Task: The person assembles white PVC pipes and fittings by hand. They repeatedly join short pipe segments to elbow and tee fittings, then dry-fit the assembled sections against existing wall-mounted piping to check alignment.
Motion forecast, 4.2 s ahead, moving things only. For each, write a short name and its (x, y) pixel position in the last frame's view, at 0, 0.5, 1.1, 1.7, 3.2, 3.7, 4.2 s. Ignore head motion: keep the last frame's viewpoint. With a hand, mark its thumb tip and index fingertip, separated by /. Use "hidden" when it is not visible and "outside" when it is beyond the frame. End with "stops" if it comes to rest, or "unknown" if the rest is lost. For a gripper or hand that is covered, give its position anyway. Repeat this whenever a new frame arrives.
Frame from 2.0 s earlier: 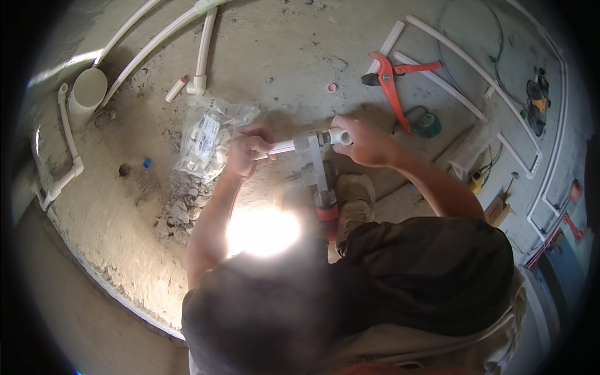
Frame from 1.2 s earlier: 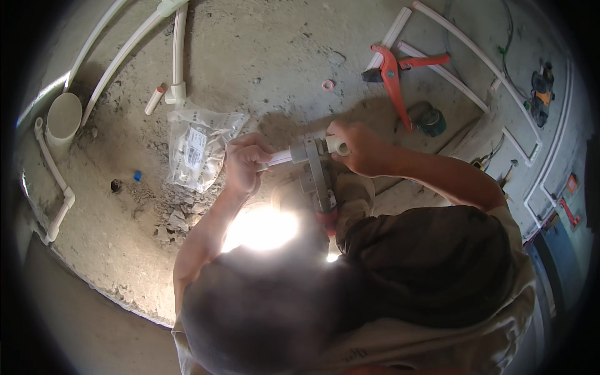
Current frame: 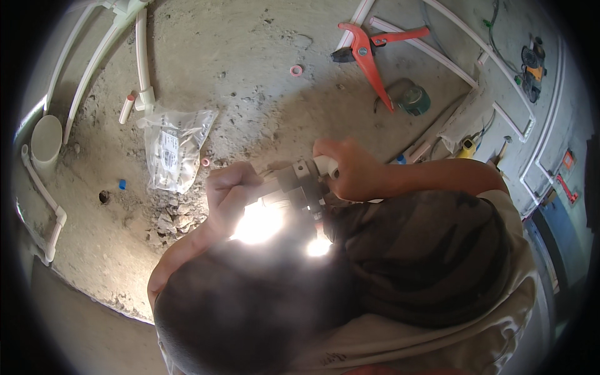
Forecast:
short white red-striped pipe with elbow end: (265, 187) (260, 184) (258, 168) (266, 154) (262, 153) (197, 172) (248, 201)
white elbow fitting: (327, 166) (325, 160) (317, 133) (326, 128) (323, 135) (332, 137) (343, 120)
pipe welding iron with red handle: (312, 199) (309, 195) (306, 193) (309, 179) stops
left hand: (247, 188)/(254, 192) (244, 180)/(251, 184) (249, 155)/(257, 165) (260, 139)/(267, 148) (262, 160)/(256, 152) (199, 166)/(201, 174) (260, 211)/(238, 201)
right hand: (325, 176)/(321, 164) (323, 173)/(317, 156) (319, 146)/(313, 136) (321, 140)/(319, 128) (317, 146)/(310, 125) (325, 145)/(322, 123) (337, 133)/(335, 112)

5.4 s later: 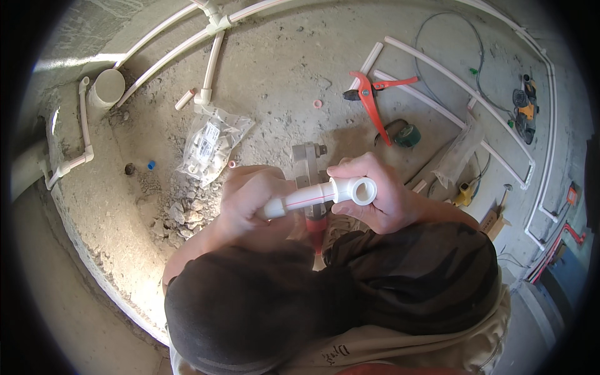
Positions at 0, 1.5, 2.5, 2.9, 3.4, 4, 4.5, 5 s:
short white red-striped pipe with elbow end: (295, 201) (303, 207) (391, 67) (375, 66) (401, 161) (326, 173) (329, 178) (302, 139)
white elbow fitting: (354, 190) (355, 200) (372, 20) (360, 22) (419, 54) (389, 91) (385, 108) (348, 69)
left hand: (288, 200)/(290, 193) (301, 206)/(302, 203) (415, 103)/(379, 91) (399, 100)/(369, 91) (388, 223)/(382, 184) (328, 164)/(309, 160) (328, 168)/(310, 167) (318, 139)/(296, 130)
right hand: (333, 210)/(332, 169) (330, 219)/(330, 187) outside/(359, 37) outside/(343, 34) (439, 1)/(382, 61) (435, 47)/(357, 95) (421, 66)/(361, 108) (371, 15)/(331, 69)

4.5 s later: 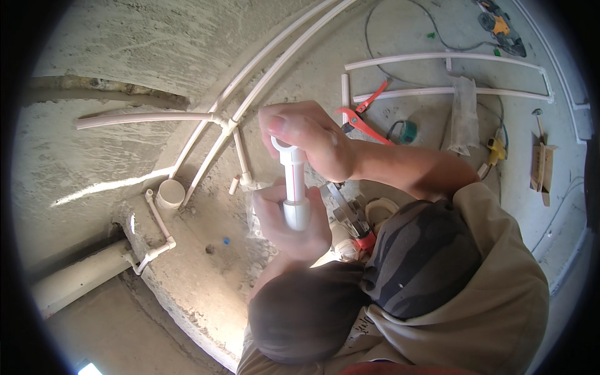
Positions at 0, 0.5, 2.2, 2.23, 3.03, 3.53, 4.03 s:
short white red-striped pipe with elbow end: (296, 195) (282, 181) (311, 138) (311, 137) (304, 156) (313, 151) (309, 131)
white elbow fitting: (289, 148) (276, 137) (298, 116) (298, 115) (291, 116) (293, 104) (294, 101)
left hand: (312, 190)/(293, 194) (303, 176)/(285, 177) (282, 136)/(320, 152) (283, 136)/(320, 152) (341, 167)/(329, 162) (360, 168)/(340, 148) (300, 150)/(330, 139)
right hand: (277, 125)/(289, 153) (258, 112)/(277, 138) (289, 87)/(292, 122) (289, 87)/(291, 122) (282, 85)/(276, 126) (286, 69)/(269, 114) (304, 73)/(277, 103)

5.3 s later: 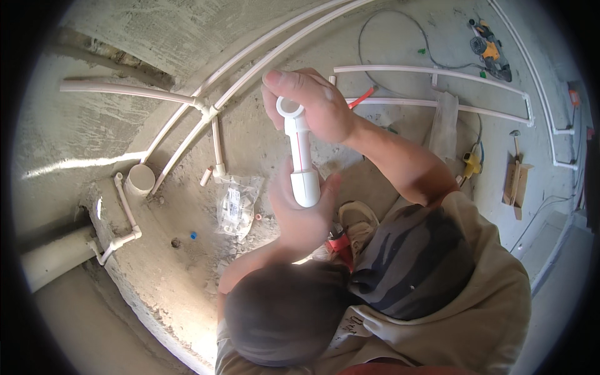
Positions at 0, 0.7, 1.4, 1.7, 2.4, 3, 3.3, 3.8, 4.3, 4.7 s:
short white red-striped pipe with elbow end: (303, 169) (304, 184) (263, 207) (288, 220) (297, 222) (294, 215) (293, 219) (289, 218) (276, 226) (280, 226)
white elbow fitting: (292, 112) (299, 132) (302, 182) (333, 197) (340, 199) (337, 192) (337, 194) (331, 195) (309, 210) (311, 212)
left hand: (335, 178)/(316, 182) (328, 196)/(314, 198) (283, 216)/(269, 202) (290, 224)/(286, 220) (292, 225)/(292, 224) (290, 216)/(288, 215) (290, 220)/(289, 216) (290, 213)/(286, 212) (294, 221)/(285, 213) (292, 212)/(284, 212)
right hand: (269, 73)/(288, 125) (285, 96)/(291, 141) (297, 213)/(292, 184) (316, 221)/(318, 201) (319, 215)/(321, 199) (317, 210)/(322, 192) (318, 210)/(324, 193) (320, 205)/(315, 191) (319, 217)/(301, 196) (319, 216)/(304, 197)

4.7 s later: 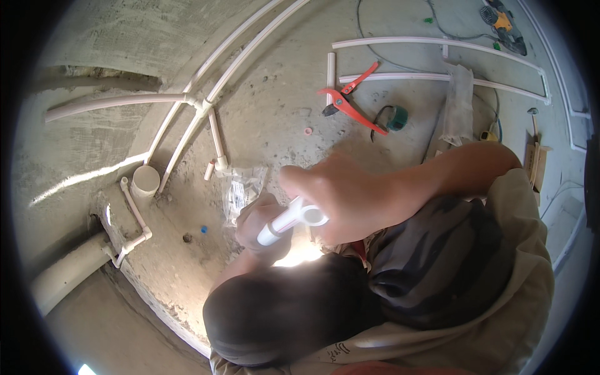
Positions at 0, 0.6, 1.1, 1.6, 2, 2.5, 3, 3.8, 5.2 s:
short white red-striped pipe with elbow end: (277, 228) (314, 219) (280, 243) (268, 156) (298, 103) (296, 109) (299, 117) (299, 118) (306, 203)
white elbow fitting: (308, 212) (355, 193) (327, 226) (276, 100) (283, 84) (283, 91) (281, 94) hidden (280, 139)
left hand: (291, 209)/(282, 211) (313, 224)/(297, 217) (298, 232)/(281, 218) (293, 163)/(275, 156) (288, 124)/(305, 116) (287, 129)/(297, 118) (312, 133)/(281, 101) (312, 127)/(278, 106) (331, 245)/(322, 252)
right hand: (317, 216)/(298, 196) (334, 198)/(331, 189) (321, 236)/(301, 205) (286, 113)/(254, 103) (297, 77)/(272, 90) (297, 87)/(273, 97) (297, 85)/(283, 102) (300, 88)/(283, 103) (310, 129)/(261, 134)

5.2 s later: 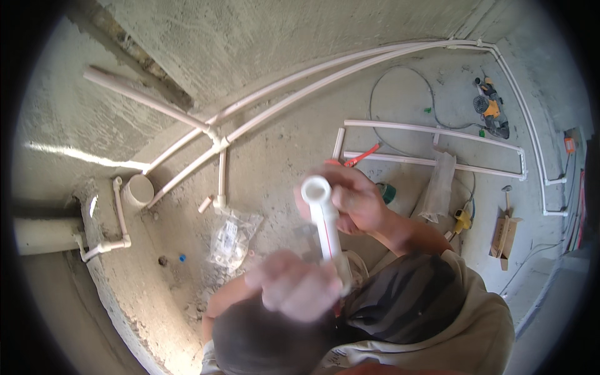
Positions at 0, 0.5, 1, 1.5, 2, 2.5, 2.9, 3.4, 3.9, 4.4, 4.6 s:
short white red-striped pipe with elbow end: (330, 246) (354, 297) (337, 255) (321, 169) (308, 187) (308, 216) (316, 227) (323, 241) (324, 254) (325, 267) (324, 263)
white elbow fitting: (318, 195) (352, 257) (329, 205) (318, 171) (312, 152) (316, 200) (325, 200) (325, 214) (324, 228) (322, 240) (323, 236)
left hand: (342, 280)/(339, 282) (327, 318)/(291, 334) (316, 279)/(316, 277) (334, 187)/(306, 147) (327, 202)/(290, 166) (317, 217)/(305, 211) (328, 231)/(323, 227) (336, 254)/(329, 246) (348, 267)/(339, 252) (338, 289)/(334, 274) (338, 288)/(336, 272)
right hand: (343, 193)/(302, 187) (383, 259)/(327, 248) (358, 200)/(311, 194) (322, 148)/(306, 152) (324, 146)/(303, 147) (301, 181)/(319, 195) (298, 208)/(321, 202) (303, 223)/(320, 217) (303, 232)/(320, 228) (303, 245)/(320, 240) (304, 243)/(321, 236)

